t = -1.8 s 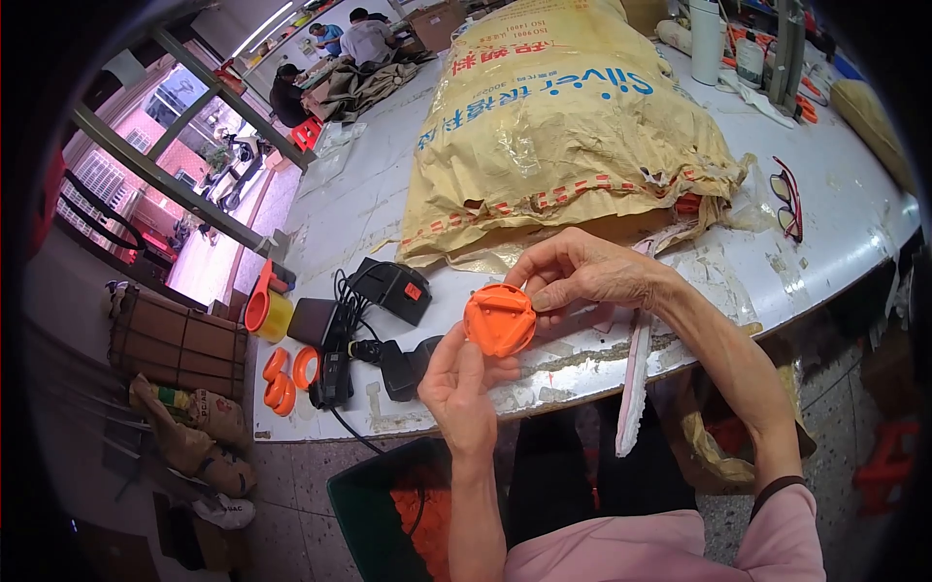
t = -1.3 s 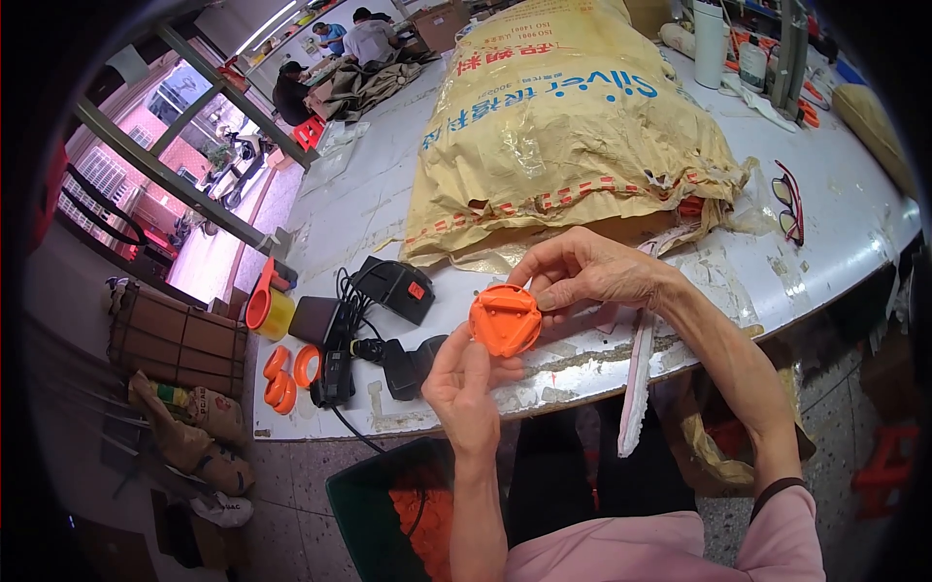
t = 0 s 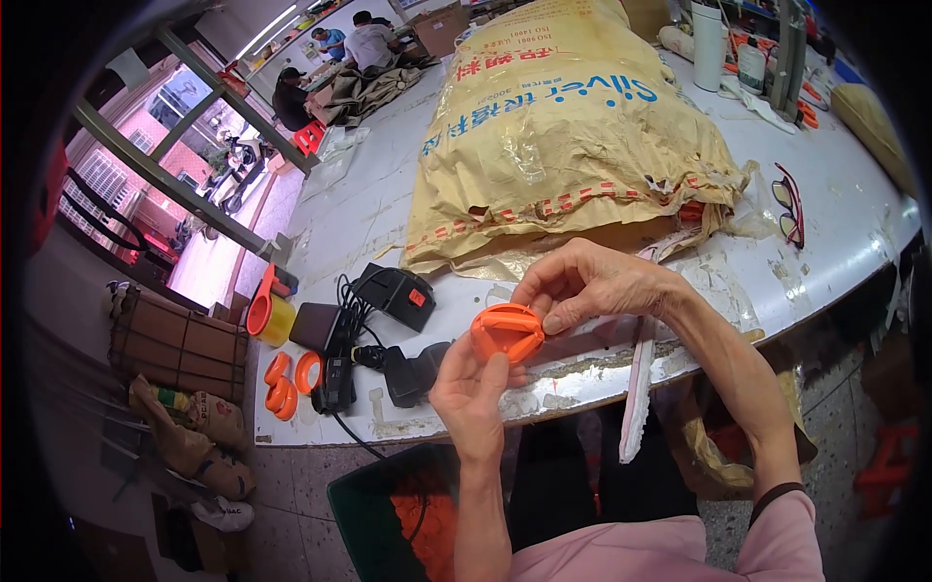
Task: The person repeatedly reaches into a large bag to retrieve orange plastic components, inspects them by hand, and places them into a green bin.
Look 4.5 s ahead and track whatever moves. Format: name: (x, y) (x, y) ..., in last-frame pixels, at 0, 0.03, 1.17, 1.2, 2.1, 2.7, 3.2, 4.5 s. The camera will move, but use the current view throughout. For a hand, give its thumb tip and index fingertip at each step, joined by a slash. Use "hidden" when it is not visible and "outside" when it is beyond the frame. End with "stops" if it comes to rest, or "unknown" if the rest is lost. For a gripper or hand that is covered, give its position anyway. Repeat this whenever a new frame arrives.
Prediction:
round orange plastic lid: (507, 333) (507, 333) (482, 492) (469, 502) hidden hidden hidden hidden
round orange plastic lid: hidden hidden hidden hidden hidden hidden (527, 244) (492, 334)
left hand: (499, 351)/(481, 323) (499, 351)/(482, 323) (482, 508)/(471, 496) (468, 512)/(458, 505) (469, 529)/(459, 519) (502, 459)/(502, 448) (515, 401)/(510, 374) (483, 362)/(454, 328)
right hand: (548, 334)/(521, 314) (548, 334)/(521, 313) (560, 294)/(544, 272) (559, 293)/(544, 271) (560, 243)/(545, 228) (476, 249)/(478, 231) (535, 267)/(549, 252) (516, 329)/(484, 300)

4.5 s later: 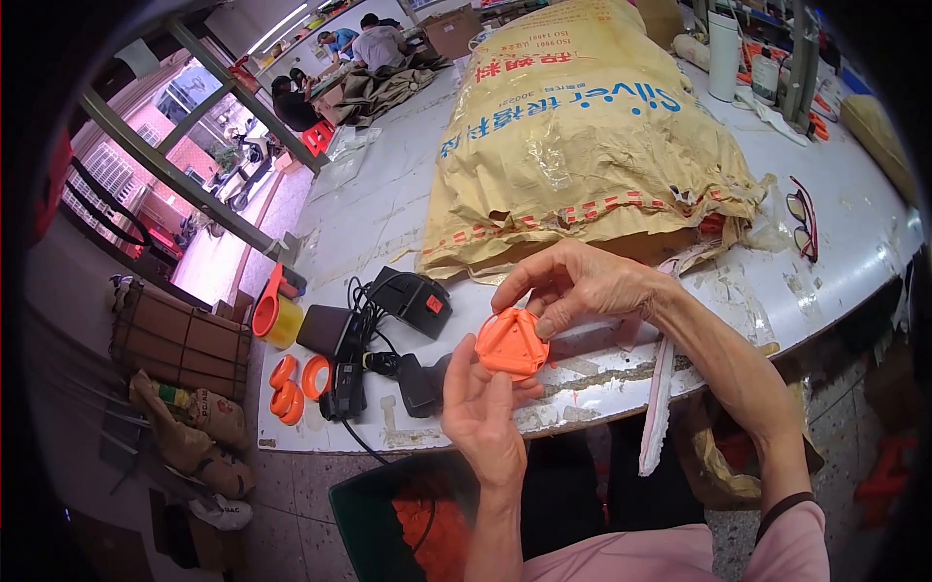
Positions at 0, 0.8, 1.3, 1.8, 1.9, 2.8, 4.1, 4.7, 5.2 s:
round orange plastic lid: (511, 343) (517, 342) (518, 340) (517, 344) (516, 342) (508, 340) (741, 367) (719, 444) hidden
left hand: (501, 372)/(472, 336) (511, 372)/(480, 337) (511, 371)/(481, 334) (511, 373)/(481, 338) (511, 371)/(480, 335) (501, 360)/(473, 330) (501, 363)/(473, 328) (509, 363)/(483, 330) (519, 368)/(496, 336)
right hand: (537, 339)/(504, 308) (545, 340)/(505, 303) (546, 338)/(506, 302) (551, 354)/(504, 310) (552, 354)/(504, 308) (544, 354)/(498, 309) (758, 375)/(734, 320) (727, 445)/(726, 431) (746, 376)/(732, 367)

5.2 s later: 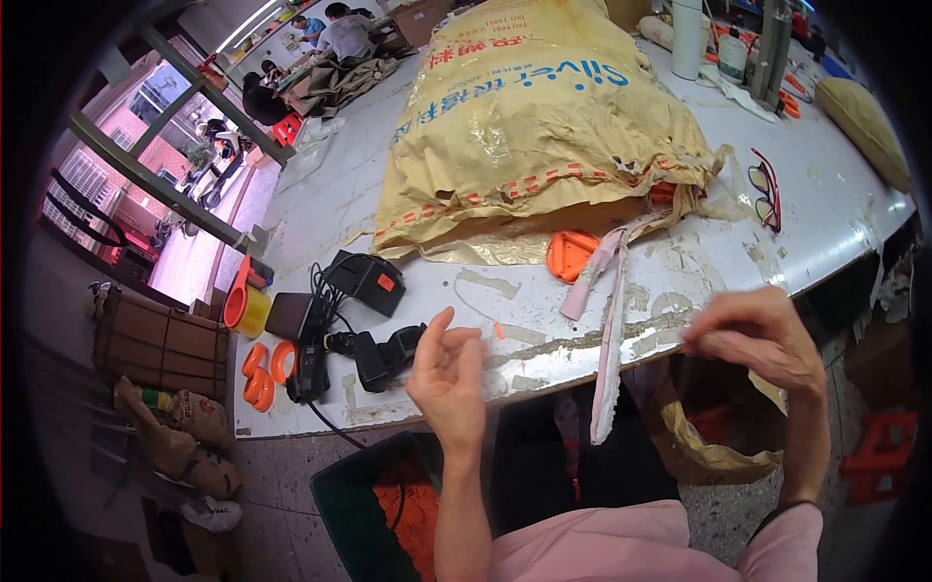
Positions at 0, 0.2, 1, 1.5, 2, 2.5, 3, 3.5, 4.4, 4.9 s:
round orange plastic lid: (572, 256) (572, 252) (517, 322) (481, 317) (486, 316) (484, 312) (482, 313) (481, 312) (502, 303) (729, 388)
left hand: (472, 341)/(449, 309) (475, 336)/(453, 305) (497, 335)/(478, 308) (463, 333)/(449, 311) (466, 334)/(451, 308) (465, 332)/(447, 305) (468, 334)/(447, 308) (466, 336)/(446, 309) (486, 337)/(469, 304) (487, 342)/(470, 312)
right hand: (704, 341)/(689, 333) (590, 265)/(567, 231) (513, 338)/(478, 294) (509, 312)/(477, 279) (513, 307)/(480, 275) (514, 306)/(482, 273) (513, 306)/(480, 274) (511, 300)/(482, 273) (527, 298)/(501, 278) (743, 389)/(740, 366)

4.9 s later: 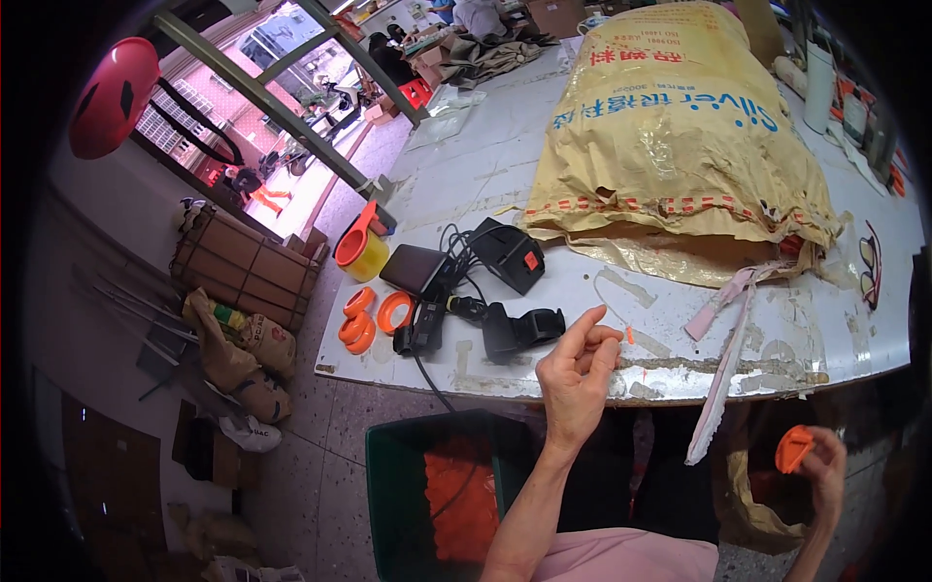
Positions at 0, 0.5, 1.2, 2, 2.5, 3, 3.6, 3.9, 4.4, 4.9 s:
round orange plastic lid: (794, 450) (754, 455) hidden hidden hidden hidden hidden hidden hidden hidden
round orange plastic lid: hidden hidden hidden hidden hidden (627, 275) (623, 323) (613, 319) (610, 319) (594, 310)
round orange plastic lid: hidden hidden hidden hidden hidden (641, 302) (654, 337) (649, 331) (649, 314) (647, 318)
left hand: (612, 342)/(602, 309) (580, 328)/(570, 297) (602, 341)/(592, 310) (614, 348)/(608, 318) (623, 343)/(619, 313) (610, 334)/(583, 291) (612, 331)/(601, 308) (602, 328)/(594, 308) (596, 330)/(590, 308) (583, 325)/(573, 299)
right hand: (806, 454)/(809, 431) (760, 459)/(765, 448) (715, 318)/(702, 299) (619, 197)/(613, 183) (621, 209)/(614, 200) (638, 299)/(618, 268) (644, 344)/(620, 314) (645, 322)/(624, 300) (655, 305)/(631, 284) (648, 299)/(626, 265)

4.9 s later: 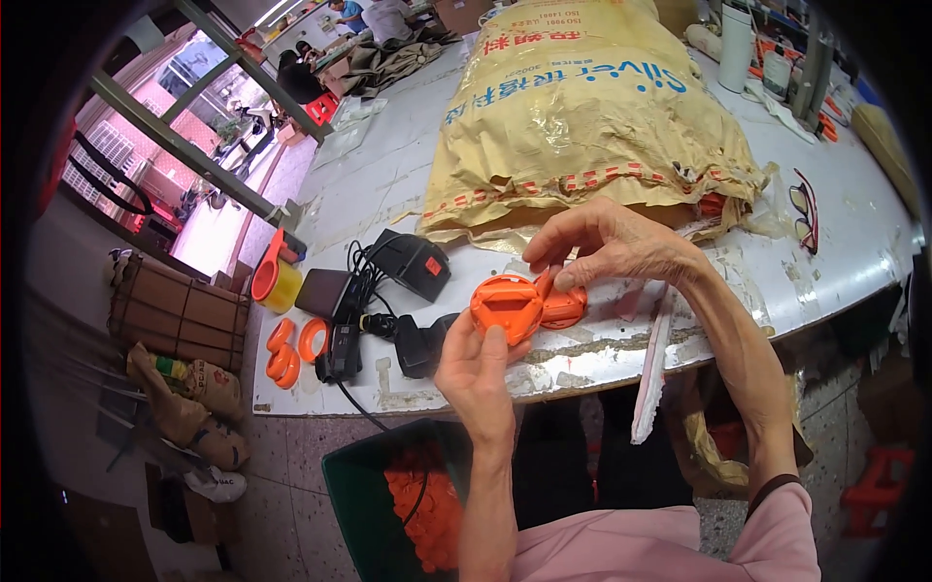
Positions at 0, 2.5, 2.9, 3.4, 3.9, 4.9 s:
right hand: (561, 288)/(532, 256) (556, 305)/(522, 286) (548, 307)/(521, 288) (549, 307)/(520, 283) (550, 301)/(521, 282) (553, 314)/(517, 291)

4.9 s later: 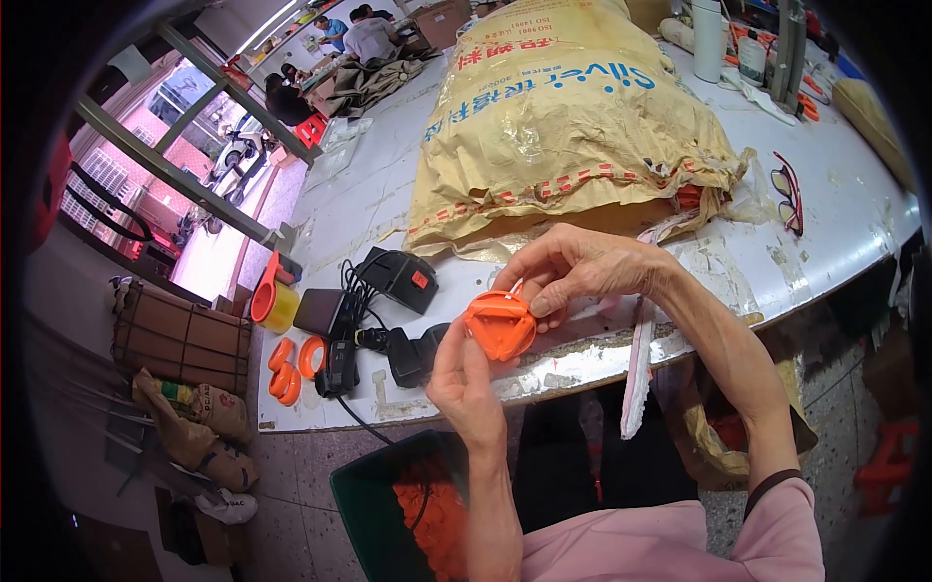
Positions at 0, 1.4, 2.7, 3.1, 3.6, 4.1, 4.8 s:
round orange plastic lid: (499, 324) (483, 534) hidden hidden hidden hidden hidden
round orange plastic lid: (548, 314) (548, 314) (539, 309) (538, 344) (542, 345) (538, 349) (537, 357)
right hand: (536, 318)/(502, 298) (556, 247)/(536, 226) (554, 339)/(507, 287) (553, 360)/(498, 305) (551, 336)/(515, 306) (554, 323)/(527, 308) (553, 334)/(519, 315)

